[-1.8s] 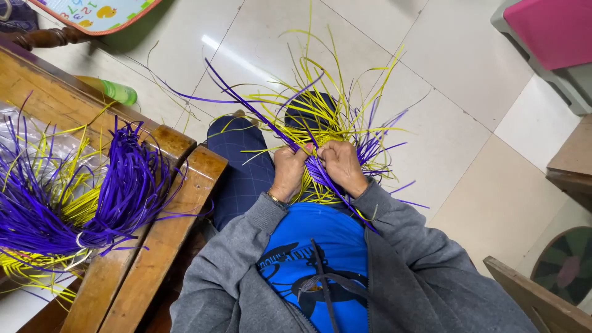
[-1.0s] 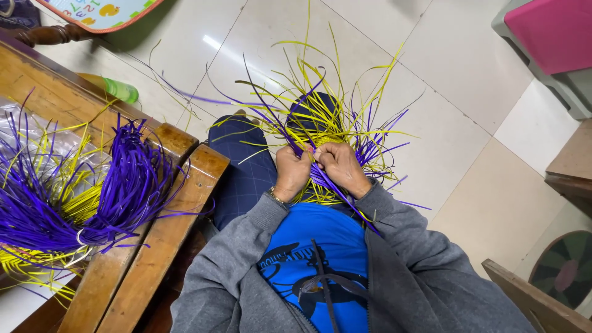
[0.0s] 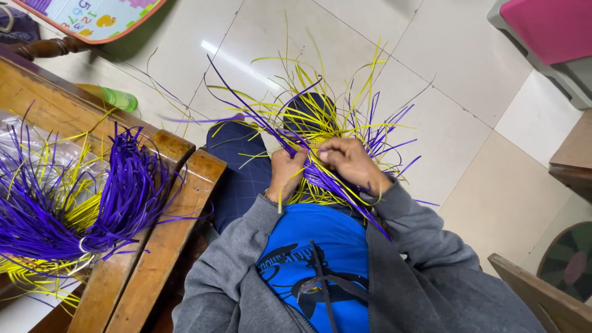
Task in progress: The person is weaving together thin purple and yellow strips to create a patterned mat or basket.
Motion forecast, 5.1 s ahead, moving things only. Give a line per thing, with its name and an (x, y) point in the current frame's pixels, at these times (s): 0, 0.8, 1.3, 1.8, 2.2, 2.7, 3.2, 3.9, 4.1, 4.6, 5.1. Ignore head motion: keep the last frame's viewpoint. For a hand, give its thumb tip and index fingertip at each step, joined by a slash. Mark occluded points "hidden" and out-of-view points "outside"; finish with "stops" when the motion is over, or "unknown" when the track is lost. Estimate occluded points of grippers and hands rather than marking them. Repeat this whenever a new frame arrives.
right hand: (323, 155)/(317, 152) (318, 161)/(315, 165) (321, 159)/(318, 161) (338, 186)/(342, 184) (416, 179)/(417, 154) (302, 136)/(292, 129) (314, 160)/(310, 150) (317, 150)/(302, 148) (315, 148)/(307, 149) (308, 148)/(305, 146) (322, 154)/(315, 151)

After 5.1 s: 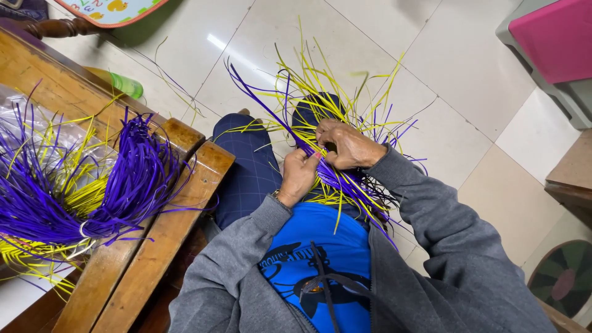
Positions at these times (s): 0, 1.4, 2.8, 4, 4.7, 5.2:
right hand: (331, 153)/(324, 150) (318, 153)/(312, 149) (330, 155)/(326, 156) (320, 148)/(316, 144) (325, 153)/(316, 153) (325, 167)/(319, 164)

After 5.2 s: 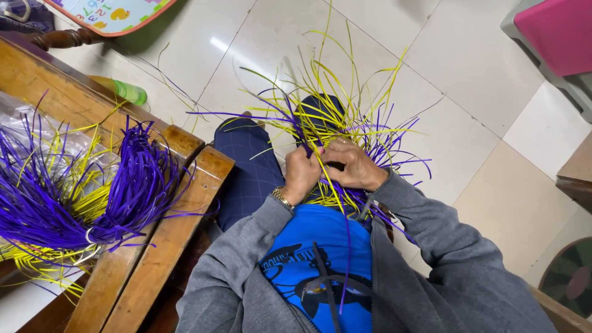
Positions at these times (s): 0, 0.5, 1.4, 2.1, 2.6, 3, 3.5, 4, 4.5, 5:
left hand: (318, 148)/(316, 155) (320, 150)/(319, 153) (308, 158)/(313, 167) (304, 160)/(311, 158) (305, 160)/(310, 157) (306, 156)/(314, 158) (313, 157)/(312, 157) (309, 155)/(309, 157) stops
right hand: (325, 166)/(318, 163) (325, 172)/(324, 170) (318, 155)/(311, 150) (316, 154)/(302, 146) (315, 165)/(309, 161) (315, 148)/(306, 148) (311, 156)/(306, 148) (316, 166)/(310, 163) (314, 155)/(309, 147) (320, 156)/(309, 155)

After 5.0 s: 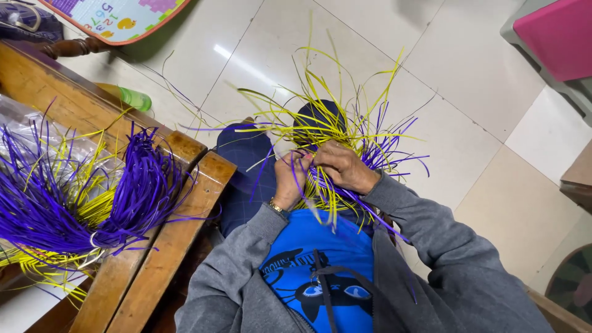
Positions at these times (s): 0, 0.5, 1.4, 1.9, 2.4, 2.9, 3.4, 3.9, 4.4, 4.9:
purple and yellow woven piece: (335, 164) (335, 163) (337, 158) (326, 159) (323, 155) (331, 149) (328, 150) (329, 147) (328, 148) (314, 143)
left hand: (309, 158)/(309, 159) (309, 156)/(313, 159) (316, 147)/(313, 163) (294, 138)/(296, 144) (307, 145)/(307, 155) (317, 149)/(317, 152) (318, 154)/(317, 152) (323, 147)/(321, 149) (321, 147)/(313, 143) (317, 154)/(300, 144)
right hand: (320, 162)/(310, 161) (314, 158)/(316, 153) (319, 185)/(317, 184) (330, 182)/(320, 191) (329, 194)/(329, 186) (382, 188)/(380, 181) (405, 139)/(412, 121) (322, 192)/(325, 165) (361, 173)/(360, 144) (258, 187)/(252, 167)

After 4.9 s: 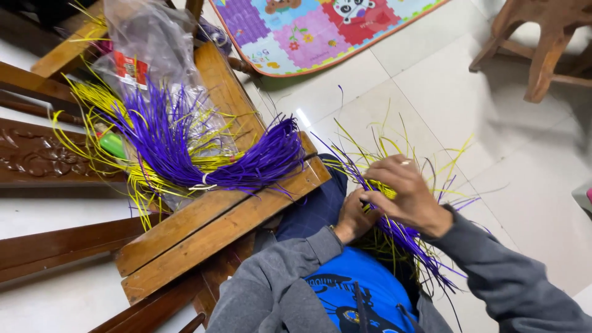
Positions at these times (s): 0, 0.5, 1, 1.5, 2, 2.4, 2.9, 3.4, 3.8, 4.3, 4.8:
purple and yellow woven piece: (388, 199) (385, 198) (384, 203) (403, 208) stops
thin purple strip: hidden hidden hidden (355, 167) (359, 201) (397, 200) (499, 214) (438, 218) (401, 221) (451, 220) (485, 232)
left hand: (384, 210)/(371, 197) (372, 204)/(365, 190) (374, 199)/(367, 183) (379, 198)/(382, 192) (400, 216)/(404, 214) (382, 198)/(383, 199) (369, 186)/(370, 183) (372, 192)/(374, 194) (398, 228)/(397, 231) (374, 218)/(379, 221) (371, 206)/(375, 204)
right hand: (359, 193)/(362, 178) (293, 151)/(295, 150) (296, 155)/(297, 158) (390, 166)/(387, 177) (410, 216)/(414, 218) (519, 227)/(512, 235) unknown

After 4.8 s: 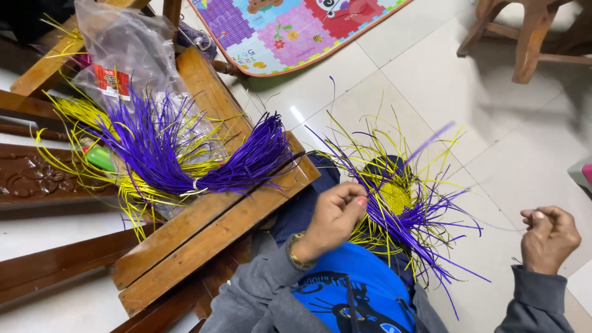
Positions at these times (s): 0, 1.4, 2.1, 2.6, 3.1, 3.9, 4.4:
thin purple strip: (476, 219) (298, 211) hidden hidden hidden hidden hidden
thin purple strip: hidden hidden hidden hidden hidden (326, 169) (370, 226)
left hand: (360, 202)/(365, 200) (292, 172)/(305, 202) (241, 165)/(239, 160) (246, 172)/(247, 172) (244, 171)/(247, 174) (329, 198)/(329, 196) (374, 241)/(373, 252)
right hand: (545, 219)/(540, 213) (365, 235)/(362, 234) (312, 161)/(309, 150) (285, 141)/(278, 138) (287, 157)/(287, 156) (351, 170)/(360, 175) (391, 262)/(381, 237)

